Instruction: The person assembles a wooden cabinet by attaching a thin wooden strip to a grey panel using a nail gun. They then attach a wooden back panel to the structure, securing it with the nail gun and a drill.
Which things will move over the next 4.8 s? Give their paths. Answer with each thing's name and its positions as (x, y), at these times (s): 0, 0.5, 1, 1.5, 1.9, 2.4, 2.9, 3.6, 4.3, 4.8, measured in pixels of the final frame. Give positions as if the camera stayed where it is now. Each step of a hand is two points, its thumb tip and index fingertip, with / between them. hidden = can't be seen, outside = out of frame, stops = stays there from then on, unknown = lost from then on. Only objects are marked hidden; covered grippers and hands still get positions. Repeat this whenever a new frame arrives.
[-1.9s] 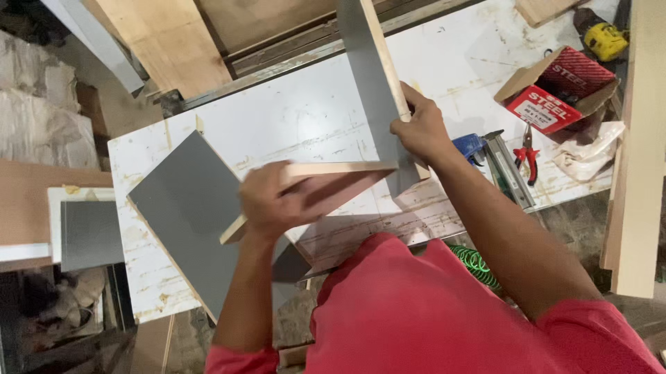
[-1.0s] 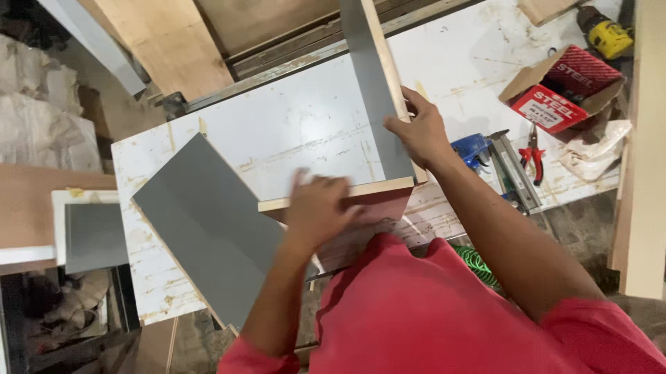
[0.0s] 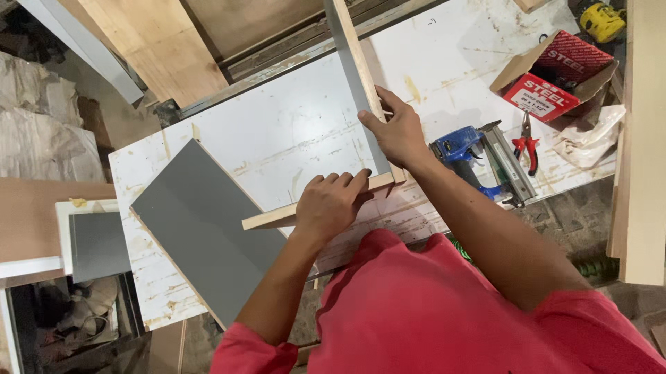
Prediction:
long grey laminated plywood panel: (357, 75) (359, 76) (356, 75) (363, 74) (379, 86) stops
short grey laminated plywood panel: (312, 206) (313, 209) (316, 209) (323, 208) (326, 203) (330, 204) (339, 195) (339, 191) (337, 197) (332, 199)
blue pneumatic nail gun: (476, 159) (476, 159) (476, 159) (476, 159) (479, 155) (494, 138) (503, 166) (489, 171) stops
left hand: (368, 194)/(364, 174) (391, 187)/(381, 168) (395, 182)/(394, 170) (399, 181)/(401, 173) (399, 182)/(400, 173) (399, 182)/(400, 173) (405, 176)/(404, 173) (407, 172)/(400, 171) (399, 176)/(403, 173) (403, 177)/(399, 171)
right hand: (361, 116)/(374, 89) (361, 106)/(370, 90) (363, 107)/(371, 91) (370, 113)/(376, 95) (451, 178)/(470, 164) (489, 168)/(511, 139) (493, 177)/(514, 194) (482, 180)/(467, 197) (485, 183)/(469, 198) (488, 183)/(468, 197)

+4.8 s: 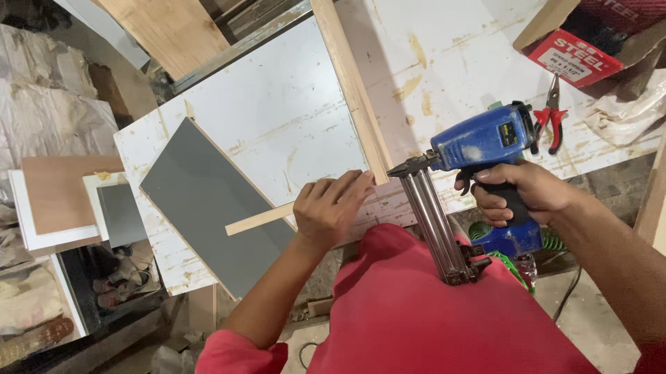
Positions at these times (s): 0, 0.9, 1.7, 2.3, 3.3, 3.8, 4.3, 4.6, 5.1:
left hand: (372, 182)/(368, 175) (375, 182)/(374, 180) (372, 183)/(373, 179) (372, 181)/(373, 181) (380, 184)/(361, 180) (385, 181)/(362, 188) (386, 180)/(363, 184) stops
right hand: (479, 179)/(457, 192) (481, 180)/(460, 192) (478, 179)/(460, 191) (478, 177)/(466, 194) (467, 166)/(473, 184) (460, 168)/(471, 186) (463, 164)/(483, 185) (464, 167)/(476, 180) (461, 169)/(469, 183)

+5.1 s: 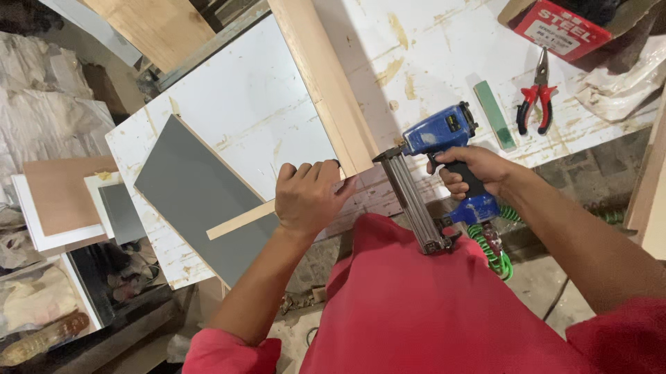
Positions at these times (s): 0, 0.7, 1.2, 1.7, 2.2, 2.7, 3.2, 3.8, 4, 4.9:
long grey laminated plywood panel: (317, 68) (317, 68) (317, 68) (317, 68) (317, 68) (317, 68) (309, 60) (284, 59) (288, 56) (230, 61)
short grey laminated plywood panel: (271, 208) (265, 211) (265, 213) (263, 214) (264, 213) (267, 210) (291, 198) (319, 180) (328, 171) (357, 153)
notched grey laminated plywood panel: (201, 199) (201, 199) (201, 199) (201, 199) (201, 199) (201, 199) (201, 199) (201, 199) (201, 199) (219, 209)
blue pneumatic nail gun: (440, 164) (436, 159) (434, 161) (434, 163) (435, 162) (448, 150) (469, 90) (370, 171) stops
left hand: (357, 174)/(331, 177) (354, 176)/(329, 179) (354, 176)/(329, 181) (352, 177)/(329, 182) (353, 178)/(329, 182) (354, 177)/(329, 178) (333, 196)/(310, 176) (216, 239)/(212, 238) (213, 244)/(204, 246) (211, 271)/(228, 279)
right hand: (437, 157)/(445, 171) (434, 150)/(437, 159) (432, 153)/(432, 162) (432, 156)/(429, 163) (433, 155)/(442, 170) (441, 143)/(449, 155) (442, 103)/(467, 79) (323, 67)/(337, 51) (296, 70)/(325, 31) (235, 49)/(218, 30)

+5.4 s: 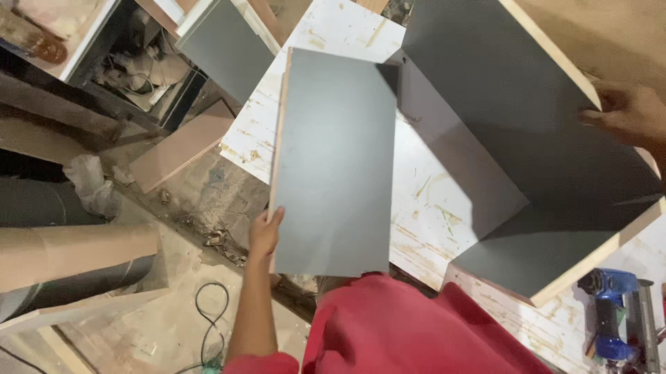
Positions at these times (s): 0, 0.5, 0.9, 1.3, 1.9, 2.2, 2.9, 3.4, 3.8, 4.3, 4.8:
long grey laminated plywood panel: (515, 93) (492, 115) (526, 97) stops
short grey laminated plywood panel: (552, 244) (524, 248) (556, 245) stops
notched grey laminated plywood panel: (335, 161) (328, 163) (330, 166) (339, 178) (331, 147) (349, 115) (308, 74) (270, 72) (295, 130) (383, 174) (382, 146)
left hand: (283, 207)/(283, 218) (272, 213)/(269, 207) (293, 230)/(283, 216) (292, 221)/(288, 209) (228, 146)/(227, 135) (263, 110)/(264, 90) (231, 64)/(210, 72) (163, 103)/(196, 107) (206, 112)/(228, 93) (336, 140)/(333, 125) (406, 183)/(410, 152)
right hand: (578, 116)/(572, 102) (462, 254)/(460, 213) (388, 287)/(384, 254) (395, 295)/(397, 265) (413, 217)/(429, 203) (430, 141)/(453, 127) (376, 214)/(406, 186) (424, 255)/(483, 236) (420, 268)/(442, 279) (435, 271)/(445, 264) (442, 252)/(454, 246)

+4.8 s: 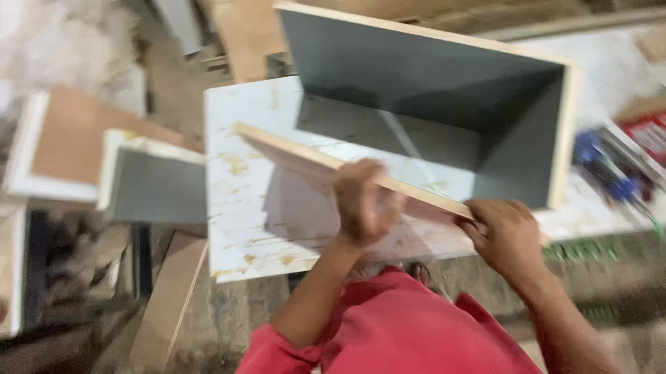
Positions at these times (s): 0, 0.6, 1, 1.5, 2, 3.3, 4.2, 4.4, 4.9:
short grey laminated plywood panel: (528, 151) (528, 151) (508, 138) (500, 135) (490, 134) (554, 127) (554, 127) (554, 127) (565, 124)
notched grey laminated plywood panel: (349, 179) (376, 175) (390, 177) (394, 174) (385, 170) (451, 166) (458, 164) (455, 165) (443, 166)
left hand: (397, 194)/(381, 171) (513, 225)/(517, 197) (540, 214)/(557, 198) (546, 211)/(565, 198) (544, 208)/(559, 200) (547, 207)/(562, 196) (543, 204)/(562, 194) (544, 206)/(560, 194) (551, 204)/(560, 195)
right hand: (460, 219)/(464, 208) (495, 235)/(520, 208) (479, 229)/(494, 197) (475, 228)/(493, 196) (465, 228)/(488, 198) (487, 229)/(504, 206) (467, 221)/(469, 209) (478, 221)/(483, 208) (543, 211)/(550, 202)

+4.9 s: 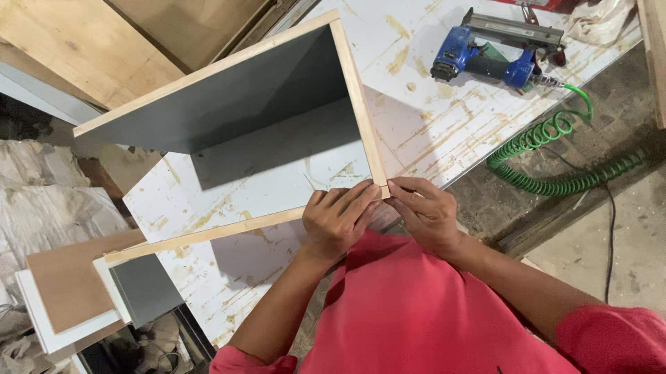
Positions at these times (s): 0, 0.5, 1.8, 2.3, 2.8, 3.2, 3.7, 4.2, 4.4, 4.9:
notched grey laminated plywood panel: (247, 225) (244, 224) (246, 222) (249, 220) (251, 217) (253, 216) (252, 205) (245, 217) (245, 226) (247, 248)
blue pneumatic nail gun: (490, 55) (490, 55) (490, 55) (490, 55) (490, 55) (490, 55) (486, 51) (491, 47) (516, 93) (418, 250)
right hand: (390, 195)/(386, 187) (388, 192)/(383, 187) (391, 195)/(385, 183) (389, 193)/(385, 184) (389, 190)/(384, 182) (392, 193)/(388, 190) (473, 82)/(482, 59) (487, 80)/(498, 58) (502, 134)/(526, 111) (416, 261)/(420, 253)

